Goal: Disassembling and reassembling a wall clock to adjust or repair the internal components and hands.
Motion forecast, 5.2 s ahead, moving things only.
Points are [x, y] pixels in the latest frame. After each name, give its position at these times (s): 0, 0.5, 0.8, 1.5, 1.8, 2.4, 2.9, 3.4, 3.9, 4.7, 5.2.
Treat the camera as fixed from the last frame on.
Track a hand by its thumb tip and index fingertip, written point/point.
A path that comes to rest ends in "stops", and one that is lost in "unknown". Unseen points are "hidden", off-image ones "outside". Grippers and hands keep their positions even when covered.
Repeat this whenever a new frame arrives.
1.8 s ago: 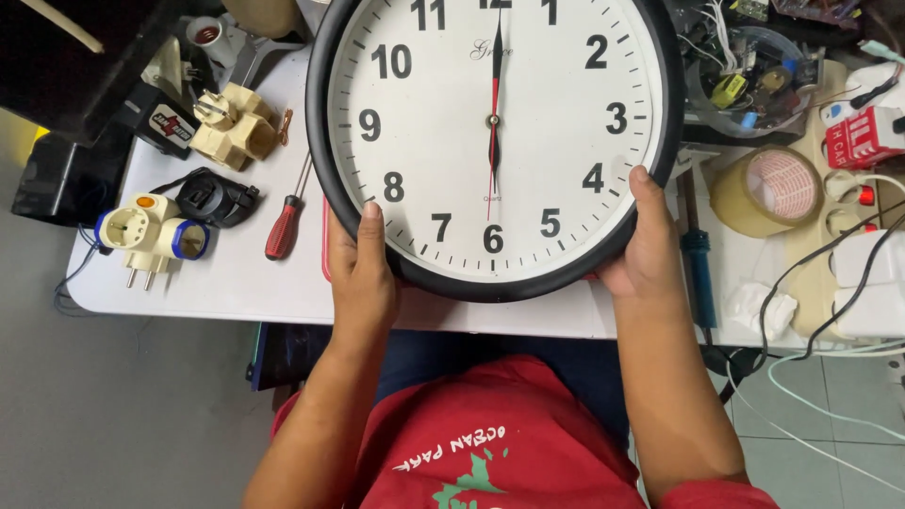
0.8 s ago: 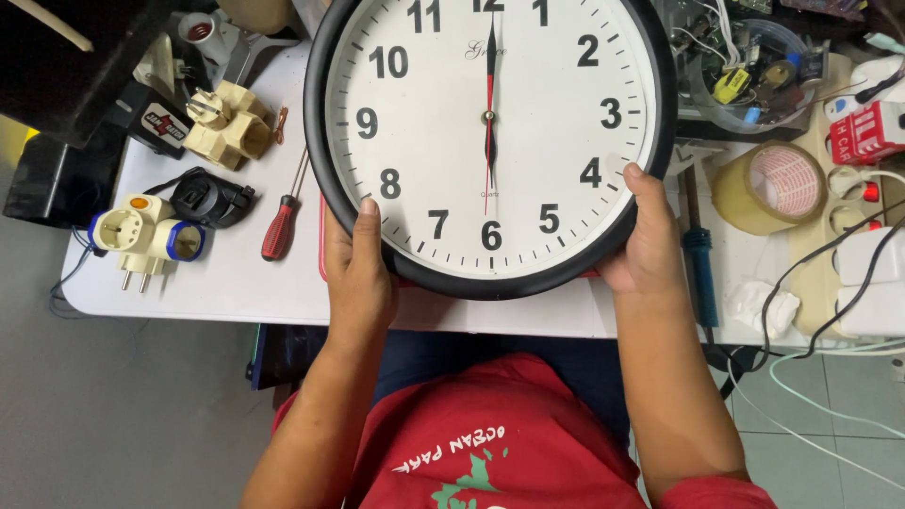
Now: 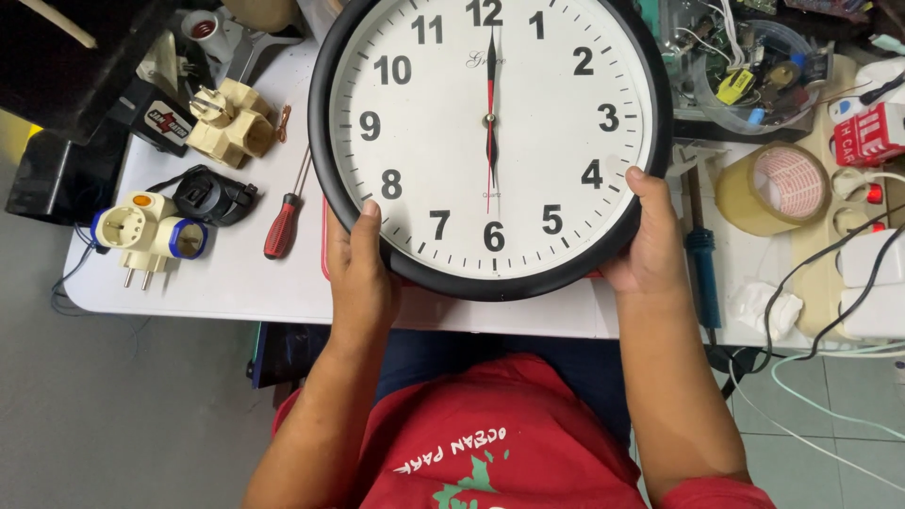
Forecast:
white wall clock body with dial and hands: [491, 124] [488, 126] [489, 125] [488, 126] [488, 126] [488, 123] [479, 144] [495, 179] [479, 150] [481, 184] [496, 199]
black clock rim with clear cover: [491, 124] [488, 126] [489, 125] [488, 126] [488, 126] [488, 123] [461, 142] [484, 180] [471, 149] [477, 183] [500, 202]
left hand: [369, 199]/[342, 157] [366, 201]/[340, 157] [367, 200]/[339, 156] [369, 202]/[342, 160] [369, 201]/[341, 158] [369, 209]/[333, 162] [455, 325]/[350, 256] [553, 393]/[439, 317] [404, 337]/[355, 256] [410, 344]/[342, 245] [368, 234]/[345, 206]
right hand: [621, 154]/[606, 140] [621, 154]/[603, 140] [622, 154]/[603, 141] [621, 153]/[602, 139] [622, 153]/[604, 138] [620, 155]/[604, 142] [656, 132]/[626, 120] [620, 126]/[598, 81] [639, 133]/[642, 81] [639, 188]/[636, 149] [644, 214]/[654, 168]

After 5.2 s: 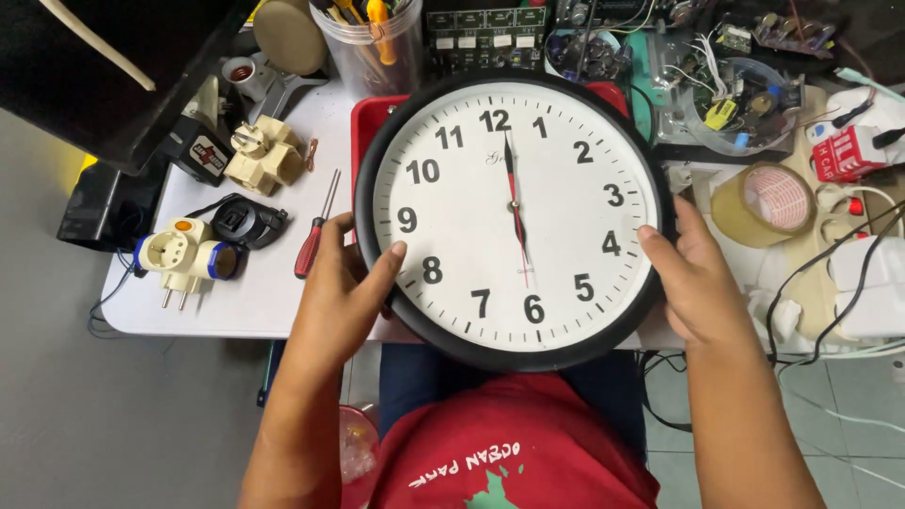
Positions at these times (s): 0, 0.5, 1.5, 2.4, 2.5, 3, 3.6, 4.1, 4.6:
black clock rim with clear cover: [515, 219] [514, 214] [517, 228] [526, 215] [540, 214] [658, 185] [739, 38] [726, 51] [724, 67]
left hand: [398, 249]/[375, 225] [411, 231]/[371, 221] [388, 233]/[371, 241] [401, 222]/[403, 215] [405, 227]/[404, 218] [512, 190]/[508, 184] [628, 57]/[612, 56] [623, 67]/[611, 59] [610, 64]/[593, 95]
right hand: [645, 227]/[651, 188] [630, 218]/[646, 193] [636, 222]/[651, 203] [676, 211]/[674, 171] [705, 214]/[690, 179] [758, 307]/[698, 254] [801, 175]/[798, 164] [779, 180]/[779, 172] [726, 243]/[719, 216]

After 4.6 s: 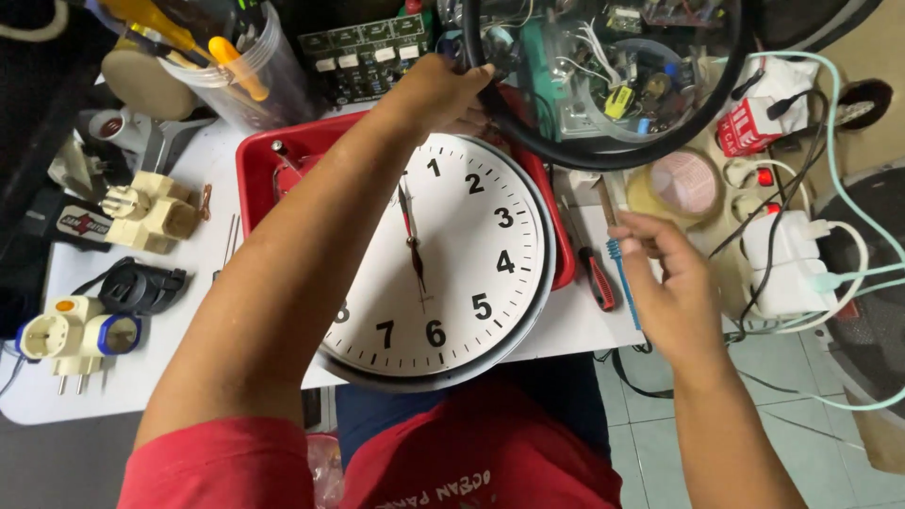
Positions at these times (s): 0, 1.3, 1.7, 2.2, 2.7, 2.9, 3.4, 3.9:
black clock rim with clear cover: [605, 59] [595, 103] stops
red and black screwdriver: [228, 252] [208, 289] [237, 292] [336, 259] stops
second red and black screwdriver: [587, 259] [666, 302] [601, 296] [489, 248] [472, 240] [467, 237] stops
left hand: [493, 69]/[487, 100] [212, 305]/[196, 297] [231, 312]/[230, 287] [324, 275]/[325, 256] [334, 266]/[333, 254] stops
right hand: [631, 242]/[623, 214] [661, 320]/[677, 291] [603, 296]/[588, 276] [499, 248]/[481, 248] [458, 241]/[458, 244] stops

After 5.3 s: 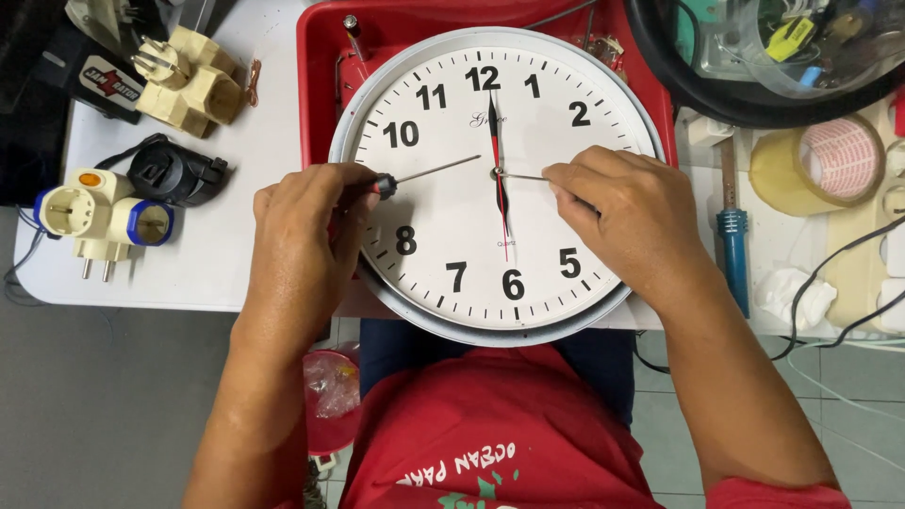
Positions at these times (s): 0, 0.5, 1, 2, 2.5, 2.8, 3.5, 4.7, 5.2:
red and black screwdriver: [386, 185] [420, 185] [419, 185] [418, 184] [408, 188] [397, 214] [416, 227] stops
second red and black screwdriver: [570, 182] [569, 204] [570, 202] [566, 184] [575, 193] [582, 205] [572, 198] stops
left hand: [373, 198]/[376, 182] [405, 198]/[408, 186] [404, 197]/[408, 184] [401, 195]/[408, 181] [395, 200]/[398, 187] [388, 224]/[388, 209] [406, 238]/[408, 224] stops
right hand: [556, 184]/[550, 182] [559, 203]/[550, 206] [555, 202]/[555, 209] [548, 186]/[549, 187] [564, 193]/[556, 193] [571, 202]/[564, 207] [561, 201]/[552, 200] stops

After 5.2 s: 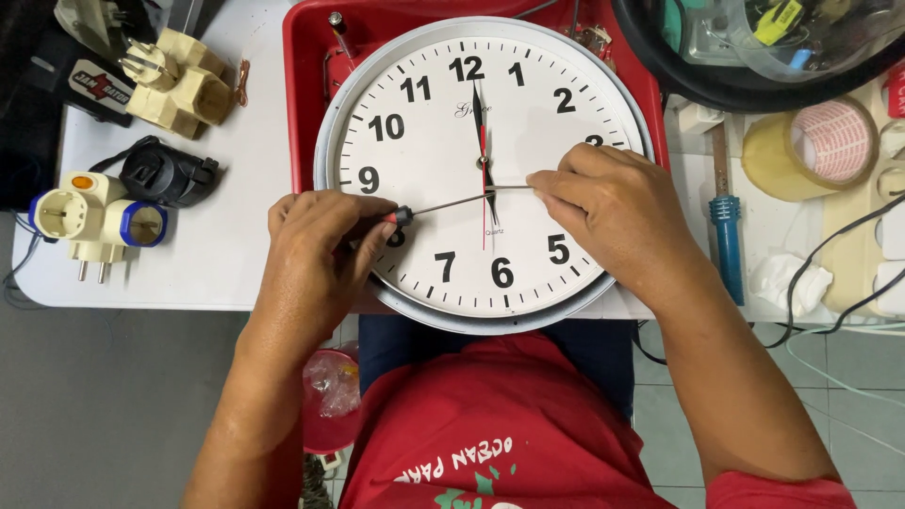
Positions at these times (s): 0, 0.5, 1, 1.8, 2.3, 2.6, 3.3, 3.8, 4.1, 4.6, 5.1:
red and black screwdriver: [402, 216] [378, 202] [402, 221] [318, 207] [374, 220] [394, 217] [404, 214] stops
second red and black screwdriver: [559, 187] [558, 188] [557, 188] [530, 229] [566, 213] [571, 189] [554, 183] stops
left hand: [392, 225]/[392, 211] [369, 214]/[372, 199] [389, 233]/[385, 220] [309, 223]/[308, 209] [362, 235]/[359, 221] [385, 230]/[381, 216] [395, 225]/[393, 215] stops
right hand: [544, 189]/[542, 193] [546, 191]/[536, 190] [545, 189]/[531, 186] [519, 231]/[479, 211] [534, 221]/[522, 193] [577, 199]/[551, 187] [565, 187]/[535, 190] [556, 189]/[526, 186] [551, 186]/[527, 186] [552, 187]/[531, 188] [552, 188]/[535, 191]

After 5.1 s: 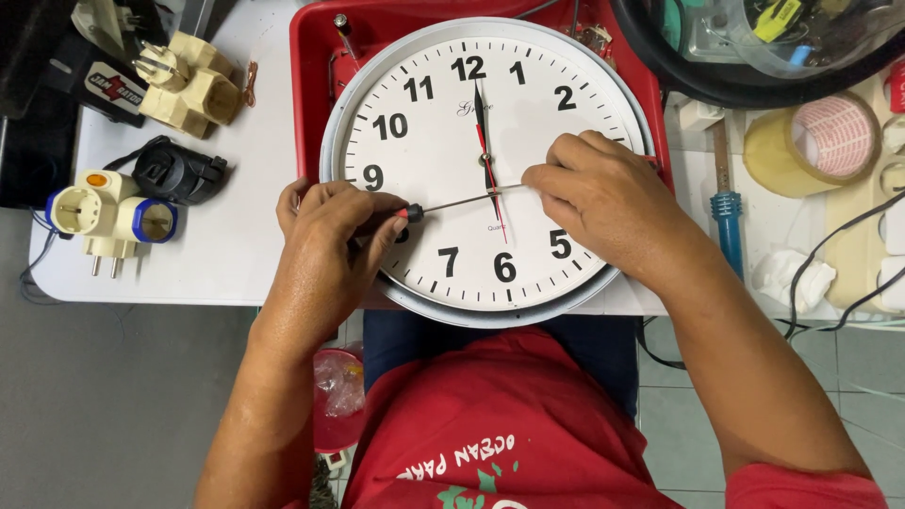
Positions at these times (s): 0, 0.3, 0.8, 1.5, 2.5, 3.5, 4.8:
red and black screwdriver: [413, 212] [407, 207] [327, 182] [321, 213] [325, 218] stops
second red and black screwdriver: [557, 180] [565, 183] [623, 207] [532, 243] [582, 162] [567, 201] [576, 191]
left hand: [403, 224]/[402, 213] [396, 219]/[397, 210] [312, 201]/[321, 185] [306, 232]/[313, 212] [312, 233]/[319, 218] [315, 235]/[320, 220] [308, 238]/[319, 219]
right hand: [554, 186]/[537, 189] [558, 187]/[549, 195] [594, 211]/[573, 195] [512, 258]/[468, 242] [557, 162]/[533, 157] [542, 193]/[515, 188] [549, 201]/[512, 189]

